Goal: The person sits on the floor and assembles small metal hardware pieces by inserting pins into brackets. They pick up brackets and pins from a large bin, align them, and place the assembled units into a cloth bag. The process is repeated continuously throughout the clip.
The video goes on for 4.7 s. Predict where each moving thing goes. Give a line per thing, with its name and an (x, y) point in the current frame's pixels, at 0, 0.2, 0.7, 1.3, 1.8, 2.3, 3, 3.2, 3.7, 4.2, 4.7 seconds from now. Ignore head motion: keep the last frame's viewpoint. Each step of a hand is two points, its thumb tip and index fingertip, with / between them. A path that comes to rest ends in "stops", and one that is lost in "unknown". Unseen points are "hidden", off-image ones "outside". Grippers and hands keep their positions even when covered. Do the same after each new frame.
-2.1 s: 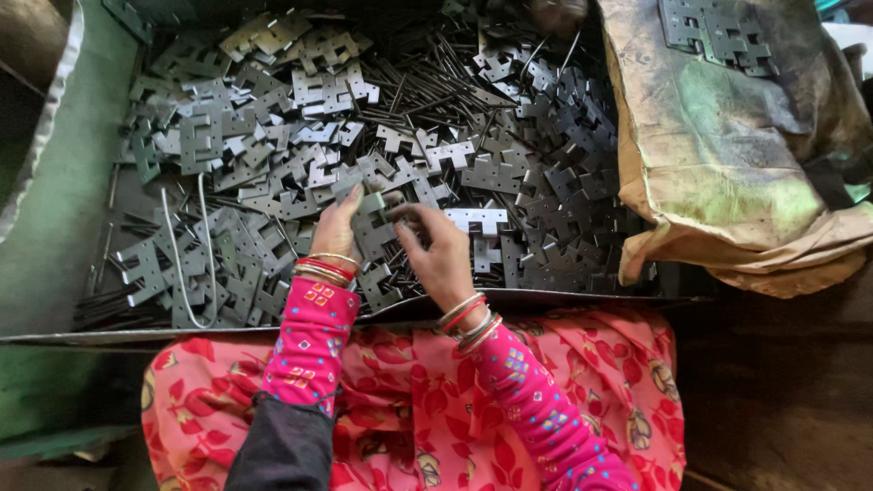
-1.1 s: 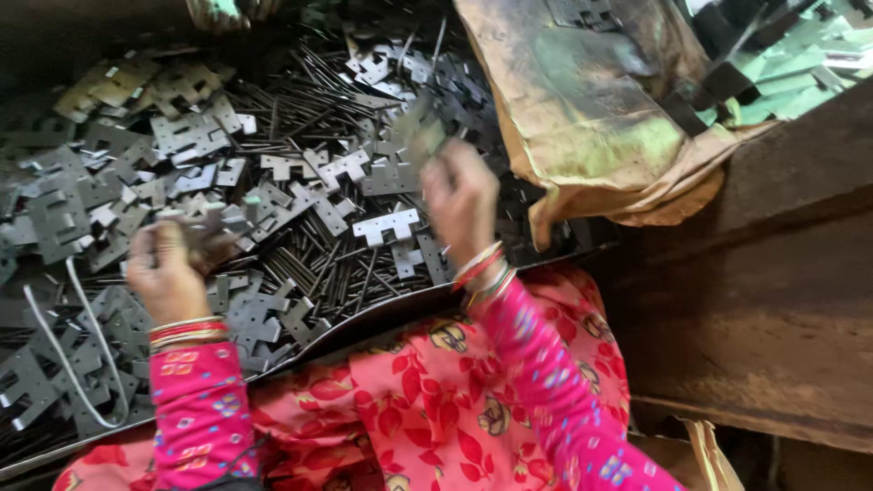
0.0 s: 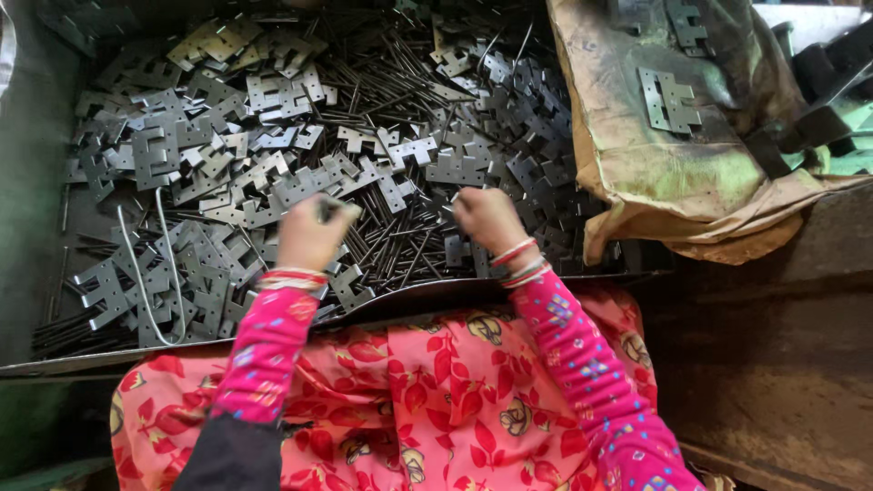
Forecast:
notched steel hinge leaf: (331, 209) (393, 209) (325, 232) (350, 246) (414, 214) (498, 172) (686, 100) (686, 100) (686, 100) hidden hidden
notched steel hinge leaf: (454, 207) (469, 194) (450, 219) (369, 247) (425, 213) (483, 173) (685, 98) (685, 98) hidden hidden hidden
notched steel hinge leaf: hidden hidden hidden hidden (336, 168) (317, 224) (325, 252) (348, 240) (413, 224) (275, 204) (326, 243)
notched steel hinge leaf: hidden hidden hidden hidden hidden hidden (463, 162) (463, 162) (453, 169) (469, 187) (344, 244)
left hand: (354, 209)/(342, 212) (398, 223)/(379, 217) (323, 208)/(346, 210) (339, 223)/(371, 216) (340, 191)/(316, 167) (274, 195)/(284, 193) (280, 219)/(310, 231) (359, 237)/(371, 249) (396, 227)/(394, 223) (294, 194)/(307, 199) (315, 219)/(347, 211)
right hand: (454, 203)/(460, 205) (485, 186)/(482, 194) (460, 198)/(464, 181) (402, 207)/(407, 187) (426, 228)/(427, 217) (475, 192)/(477, 178) (584, 133)/(586, 124) (463, 184)/(468, 161) (466, 179)/(472, 180) (467, 197)/(477, 178) (362, 218)/(371, 197)

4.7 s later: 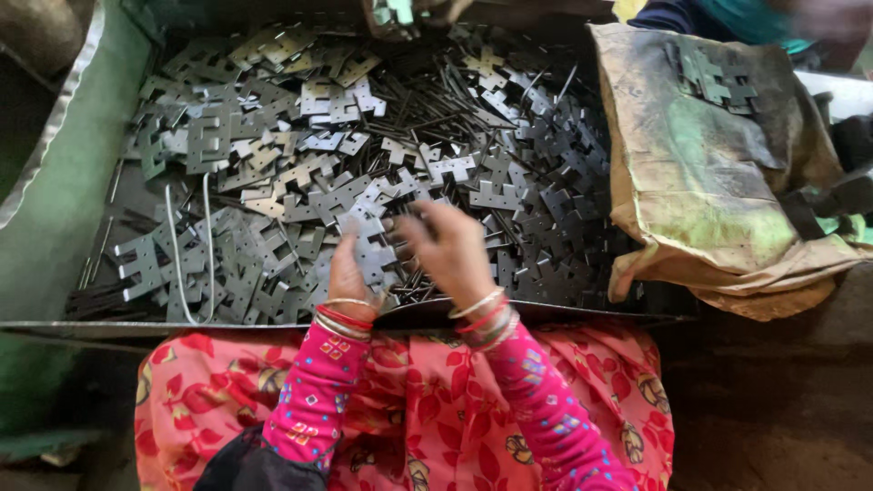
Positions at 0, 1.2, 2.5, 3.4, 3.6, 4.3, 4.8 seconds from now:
notched steel hinge leaf: (366, 245) (624, 139) (707, 165) stops
notched steel hinge leaf: (382, 248) (628, 145) (712, 170) stops
notched steel hinge leaf: hidden (297, 238) (438, 237) (391, 262) (387, 262) (478, 235) (618, 167)
notched steel hinge leaf: hidden hidden (515, 210) (405, 252) (397, 267) (475, 240) (612, 169)
notched steel hinge leaf: hidden hidden hidden hidden hidden (380, 173) (413, 188)
left hand: (353, 223)/(383, 219) (261, 213)/(274, 211) (422, 260)/(411, 250) (352, 229)/(397, 231) (371, 235)/(406, 237) (390, 192)/(387, 198) (400, 192)/(398, 197)
right hand: (401, 226)/(411, 208) (634, 178)/(646, 167) (506, 216)/(514, 211) (399, 241)/(403, 230) (426, 255)/(426, 241) (463, 255)/(473, 243) (603, 200)/(611, 194)

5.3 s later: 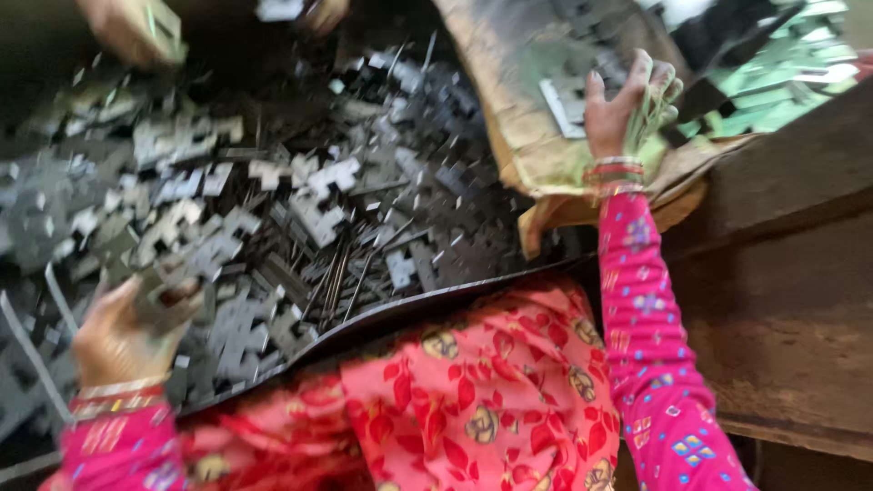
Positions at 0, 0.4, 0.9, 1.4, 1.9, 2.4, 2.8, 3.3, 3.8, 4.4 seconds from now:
notched steel hinge leaf: (523, 124) (575, 102) (575, 102) (575, 102) (575, 102) hidden hidden hidden hidden hidden
notched steel hinge leaf: (540, 116) (595, 91) (595, 91) (595, 91) hidden hidden hidden hidden hidden hidden
notched steel hinge leaf: (164, 293) (243, 292) (312, 288) (207, 293) (299, 298) (342, 264) (346, 251) (595, 87) (564, 100) (564, 100)
notched steel hinge leaf: hidden hidden (354, 219) (360, 245) (308, 286) (352, 262) (354, 250) (469, 172) (573, 101) (573, 101)
notched steel hinge leaf: hidden hidden hidden hidden hidden (233, 238) (228, 245) (153, 310) (237, 289) (340, 261)
left hand: (139, 281)/(155, 258) (243, 292)/(248, 274) (304, 301)/(300, 289) (195, 274)/(213, 266) (257, 269)/(297, 256) (270, 252)/(248, 244) (213, 262)/(206, 245) (114, 288)/(143, 272) (231, 278)/(260, 279) (343, 281)/(324, 272)
right hand: (590, 80)/(629, 59) (352, 223)/(366, 205) (370, 222)/(376, 212) (361, 250)/(350, 238) (289, 277)/(299, 261) (352, 280)/(350, 263) (358, 269)/(364, 248) (564, 94)/(577, 81) (423, 185)/(436, 172) (385, 182)/(399, 165)

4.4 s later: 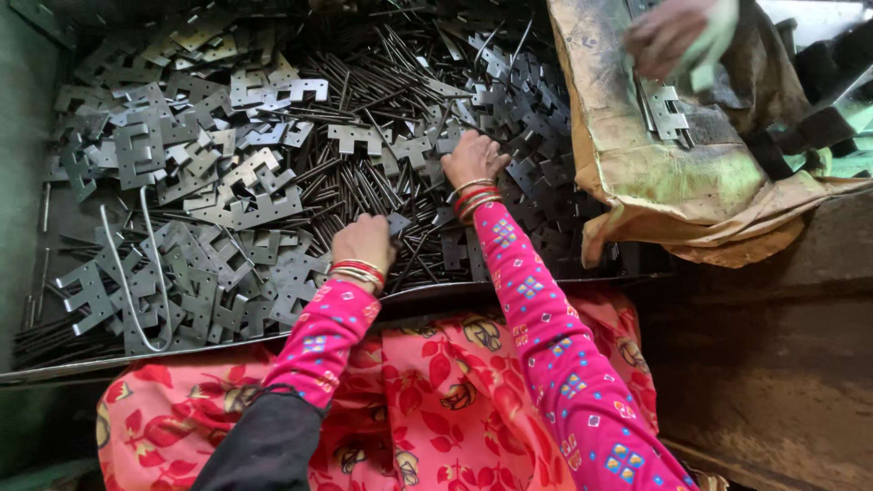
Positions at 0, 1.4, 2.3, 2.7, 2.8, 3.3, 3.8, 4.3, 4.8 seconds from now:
notched steel hinge leaf: (396, 225) (303, 224) (373, 256) (239, 232) (263, 255) (310, 262) (391, 231) (618, 89) (668, 81)
notched steel hinge leaf: hidden (471, 188) (430, 231) (440, 218) (428, 218) (324, 261) (401, 230) (627, 90) (677, 85)
notched steel hinge leaf: hidden hidden hidden hidden hidden hidden (279, 239) (253, 232) (271, 252)
left hand: (395, 245)/(378, 233) (327, 235)/(331, 230) (371, 274)/(355, 267) (276, 221)/(285, 225) (274, 226)/(292, 228) (284, 235)/(330, 223) (315, 276)/(284, 257) (253, 231)/(251, 216) (238, 227)/(263, 234)
right hand: (451, 157)/(469, 143) (453, 196)/(462, 181) (429, 252)/(440, 237) (433, 227)/(444, 211) (422, 227)/(429, 212) (357, 246)/(358, 230) (402, 242)/(405, 232) (626, 92)/(627, 85) (522, 170)/(533, 170)

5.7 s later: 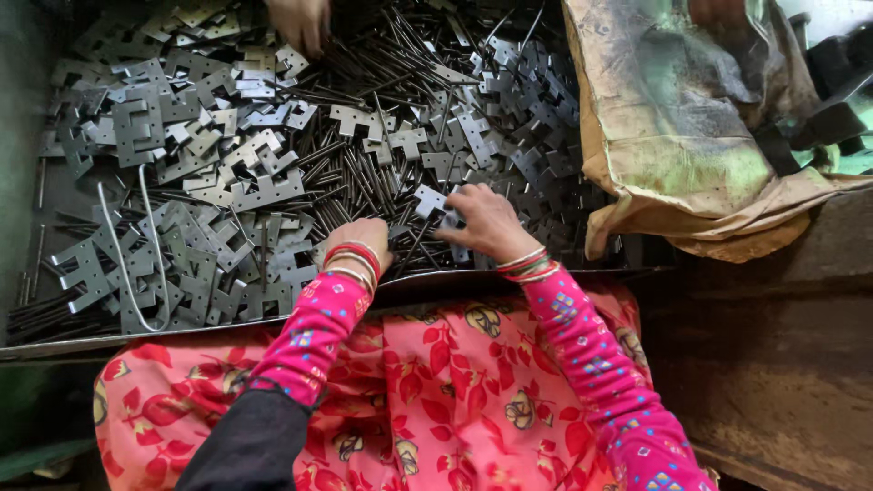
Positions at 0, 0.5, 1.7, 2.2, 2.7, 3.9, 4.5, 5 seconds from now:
notched steel hinge leaf: (356, 225) (380, 220) (363, 233) (409, 207) (654, 63) (737, 82) hidden hidden
notched steel hinge leaf: (434, 202) (451, 195) (377, 230) (419, 207) (663, 65) (747, 82) hidden hidden
notched steel hinge leaf: hidden hidden (267, 190) (273, 194) (278, 197) hidden (346, 214) (374, 221)
notched steel hinge leaf: hidden hidden hidden hidden hidden (469, 193) (428, 185) (388, 220)
left hand: (386, 256)/(374, 244) (392, 232)/(379, 225) (344, 205)/(375, 193) (319, 198)/(291, 187) (244, 174)/(268, 173) (404, 241)/(395, 228) (356, 202)/(376, 197) (367, 199)/(398, 198)
right hand: (443, 238)/(450, 208) (448, 202)/(465, 202) (399, 217)/(402, 201) (424, 226)/(427, 218) (652, 90)/(658, 82) (484, 195)/(477, 190) (448, 203)/(450, 190) (398, 237)/(390, 226)

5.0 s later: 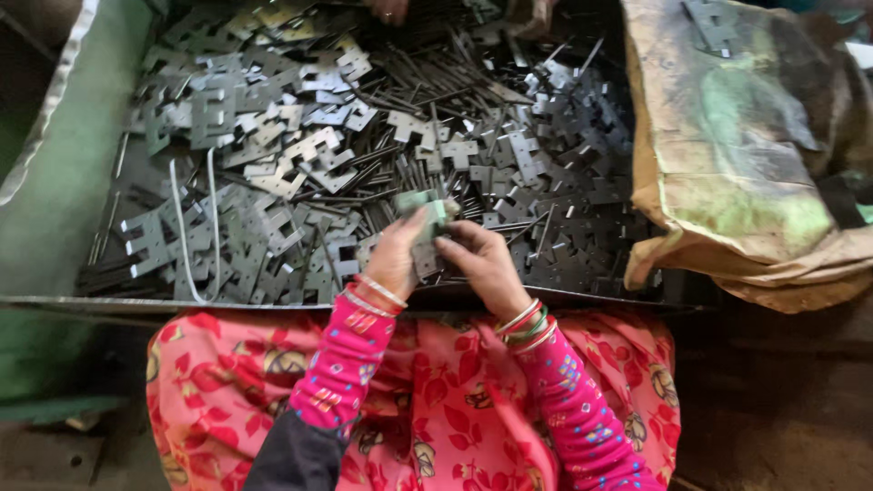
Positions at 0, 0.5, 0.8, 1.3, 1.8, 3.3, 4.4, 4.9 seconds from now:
notched steel hinge leaf: (420, 225) (448, 216) (614, 120) (777, 87) hidden hidden hidden hidden
notched steel hinge leaf: (434, 225) (458, 213) (624, 122) (788, 89) hidden hidden hidden hidden
notched steel hinge leaf: hidden hidden (311, 204) (371, 185) (323, 185) (415, 247) (470, 236) (755, 104)
notched steel hinge leaf: hidden hidden hidden hidden (554, 198) (428, 248) (478, 236) (772, 103)
notched steel hinge leaf: hidden hidden hidden hidden hidden hidden (366, 204) (319, 172)
left hand: (415, 203)/(444, 205) (329, 227)/(311, 214) (306, 174)/(315, 179) (358, 172)/(372, 184) (313, 190)/(317, 170) (403, 212)/(433, 213) (355, 197)/(341, 194) (310, 197)/(299, 171)
right hand: (440, 242)/(434, 231) (459, 230)/(459, 222) (627, 161)/(624, 156) (722, 114)/(735, 108) (551, 214)/(552, 196) (456, 229)/(460, 220) (480, 245)/(486, 231) (779, 107)/(805, 108)

